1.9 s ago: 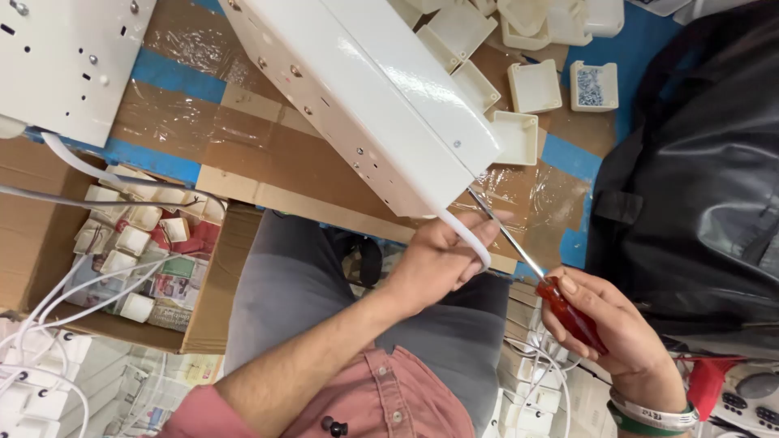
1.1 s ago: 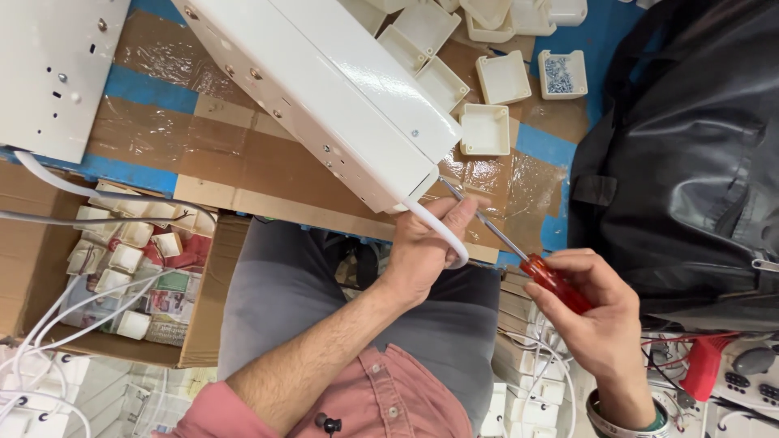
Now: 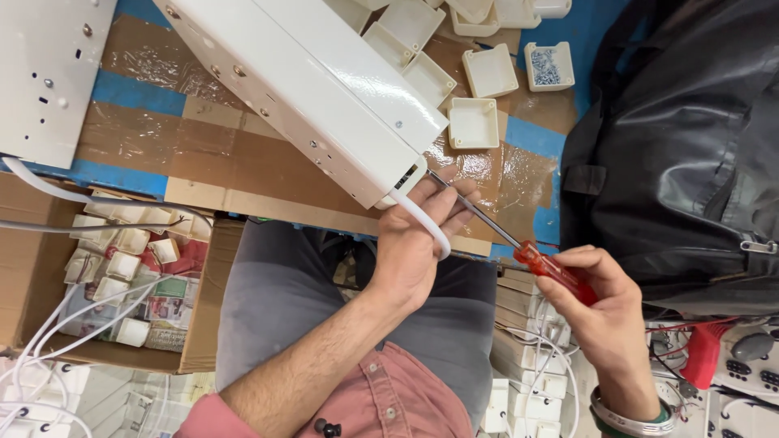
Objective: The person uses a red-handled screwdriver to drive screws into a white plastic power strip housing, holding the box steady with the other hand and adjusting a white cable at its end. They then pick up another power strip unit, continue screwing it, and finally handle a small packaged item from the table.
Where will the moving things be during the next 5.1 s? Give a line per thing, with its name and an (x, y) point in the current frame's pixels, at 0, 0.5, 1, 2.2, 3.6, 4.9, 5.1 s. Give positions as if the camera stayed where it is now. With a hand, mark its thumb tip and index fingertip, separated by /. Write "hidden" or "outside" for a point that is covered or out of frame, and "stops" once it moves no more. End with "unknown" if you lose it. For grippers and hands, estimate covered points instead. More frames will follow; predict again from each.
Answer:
red-handled screwdriver: (516, 245) (511, 246) (505, 258) (509, 251) (512, 257) (513, 248) (511, 247)
left hand: (448, 193)/(459, 173) (434, 184)/(455, 166) (443, 192)/(465, 181) (446, 188)/(466, 188) (441, 184)/(472, 178) (428, 237)/(410, 177) (422, 245)/(402, 176)
right hand: (544, 280)/(553, 263) (541, 286)/(555, 269) (542, 294)/(530, 278) (519, 281)/(542, 261) (532, 292)/(533, 267) (548, 272)/(528, 265) (545, 269)/(525, 261)

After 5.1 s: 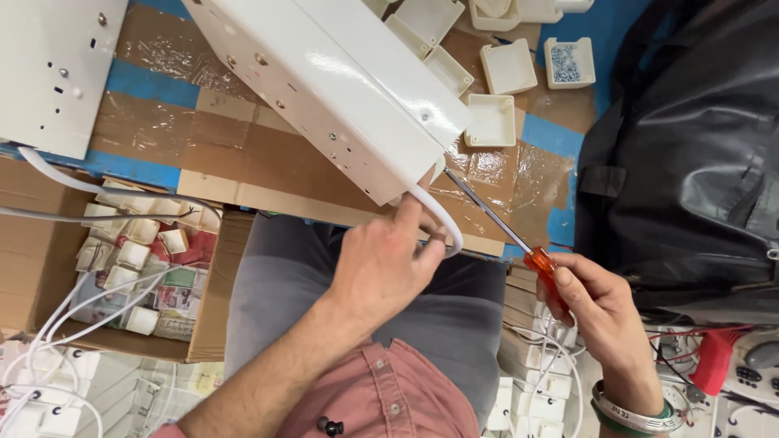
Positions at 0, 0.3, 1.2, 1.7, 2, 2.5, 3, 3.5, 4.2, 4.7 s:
red-handled screwdriver: (526, 248) (531, 253) (538, 250) (538, 249) (537, 251) (532, 250) (536, 250) stops
left hand: (436, 243)/(419, 172) (432, 239)/(421, 228) (432, 242)/(422, 229) (430, 240)/(420, 231) (429, 240)/(417, 233) (428, 239)/(420, 230) (432, 240)/(421, 229) (432, 239)/(421, 224) (433, 240)/(419, 233) (431, 241)/(419, 232)
right hand: (560, 272)/(539, 263) (556, 277)/(543, 262) (553, 270)/(554, 258) (543, 273)/(553, 260) (567, 261)/(545, 271) (570, 266)/(550, 279) (564, 258)/(547, 266) (562, 265)/(548, 268) (545, 272)/(553, 257) (556, 270)/(546, 265)

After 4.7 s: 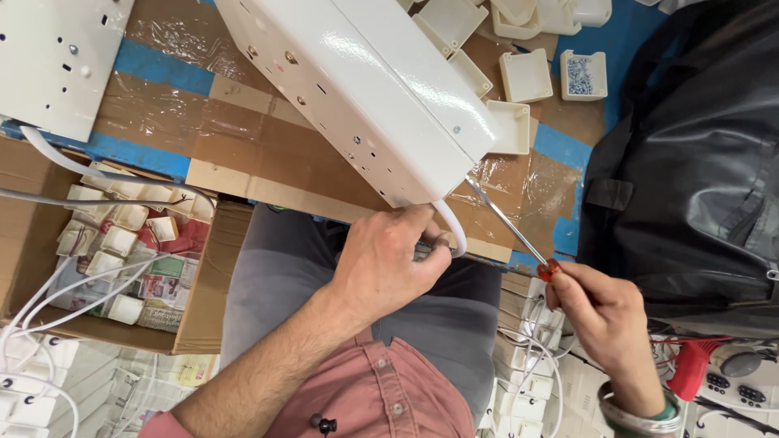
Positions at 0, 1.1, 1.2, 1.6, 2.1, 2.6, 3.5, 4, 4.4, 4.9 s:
red-handled screwdriver: (542, 260) (539, 260) (544, 257) (544, 257) (528, 278) (543, 292) (491, 348) (493, 359) (488, 364) (487, 370)
white power unit housing with cable: (363, 80) (362, 81) (365, 80) (365, 80) (364, 78) (384, 97) stops
small silver screw: hidden hidden hidden hidden hidden (482, 183) (409, 241) (406, 247) (389, 254) (389, 259)
left hand: (441, 243)/(429, 234) (444, 243)/(433, 230) (444, 244)/(433, 231) (443, 244)/(432, 231) (444, 242)/(432, 231) (433, 259)/(426, 216) (388, 267)/(412, 243) (391, 270)/(413, 259) (383, 267)/(397, 261) (385, 273)/(390, 269)
right hand: (558, 277)/(548, 272) (558, 272)/(540, 271) (545, 279)/(554, 267) (558, 273)/(550, 262) (542, 292)/(532, 279) (564, 312)/(556, 300) (518, 374)/(512, 353) (534, 376)/(511, 362) (526, 382)/(504, 369) (520, 382)/(501, 371)

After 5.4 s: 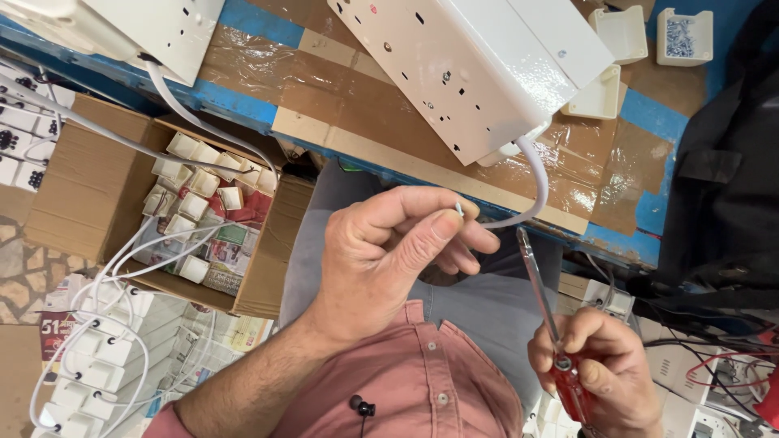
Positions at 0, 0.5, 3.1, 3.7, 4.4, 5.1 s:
red-handled screwdriver: (555, 339) (549, 334) (733, 4) (620, 264) (522, 361) (588, 325)
small silver screw: (459, 208) (425, 174) hidden hidden hidden hidden
small silver screw: hidden hidden hidden (576, 250) (602, 239) (588, 196)
left hand: (444, 221)/(462, 212) (415, 183)/(435, 180) (572, 426)/(575, 426) (569, 261)/(586, 238) (591, 231)/(601, 234) (573, 196)/(593, 193)
right hand: (593, 365)/(571, 349) (586, 362)/(560, 342) (709, 21)/(711, 20) (584, 262)/(592, 238) (497, 388)/(508, 351) (588, 365)/(603, 335)

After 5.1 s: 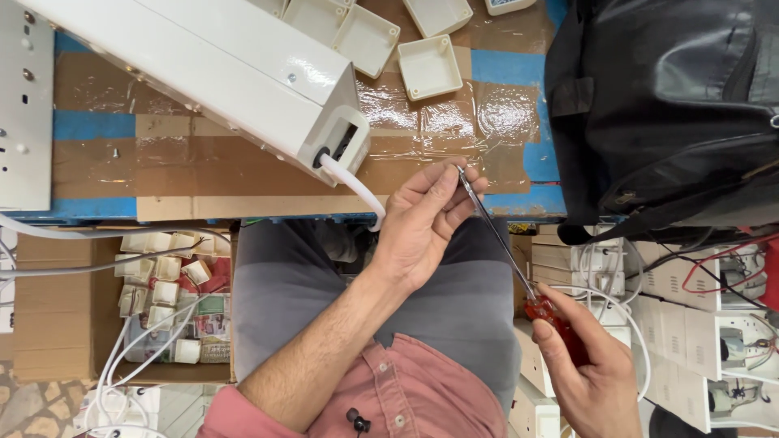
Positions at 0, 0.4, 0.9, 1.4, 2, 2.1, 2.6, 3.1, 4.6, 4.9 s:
red-handled screwdriver: (526, 286) (526, 281) (529, 282) (522, 275) (491, 219) (488, 216) (480, 213) (477, 210) (502, 195) (503, 204)
white power unit housing with cable: (201, 58) (201, 58) (201, 58) (201, 58) (201, 58) (201, 58) (201, 58) (233, 88) (187, 60) (195, 66)
small silver screw: (459, 169) (452, 174) (450, 181) (435, 168) (371, 138) (370, 137) (371, 141) (377, 141) (389, 144) (387, 154)
left hand: (445, 175)/(463, 164) (436, 174)/(453, 166) (435, 177)/(449, 174) (424, 174)/(442, 166) (371, 152)/(384, 140) (370, 152)/(380, 138) (425, 202)/(435, 187) (403, 224)/(323, 148) (380, 64)/(326, 91) (368, 68)/(326, 103)
right hand: (535, 326)/(544, 290) (540, 325)/(552, 288) (538, 319)/(552, 281) (543, 304)/(534, 276) (511, 241)/(507, 209) (508, 239)/(503, 206) (501, 235)/(496, 204) (501, 234)/(495, 205) (525, 217)/(530, 194) (541, 217)/(530, 215)

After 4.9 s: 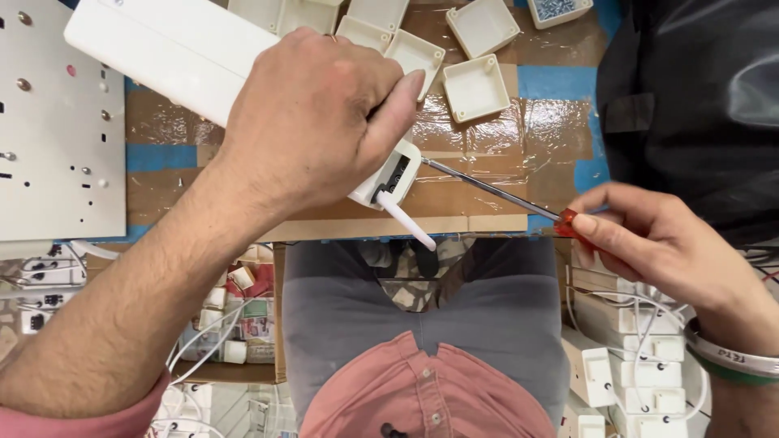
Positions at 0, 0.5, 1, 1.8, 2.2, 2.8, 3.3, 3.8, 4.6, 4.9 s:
white power unit housing with cable: (241, 80) (251, 80) (251, 80) (251, 78) (247, 77) (240, 80) (236, 78) (233, 79) (230, 77) (226, 76)
right hand: (588, 228)/(575, 225) (578, 227)/(574, 209) (576, 232)/(585, 211) (580, 222)/(566, 214) (577, 231)/(577, 211) (582, 231)/(581, 208) (580, 228)/(585, 206) (575, 235)/(581, 216) (588, 222)/(573, 227) (569, 237)/(575, 218)

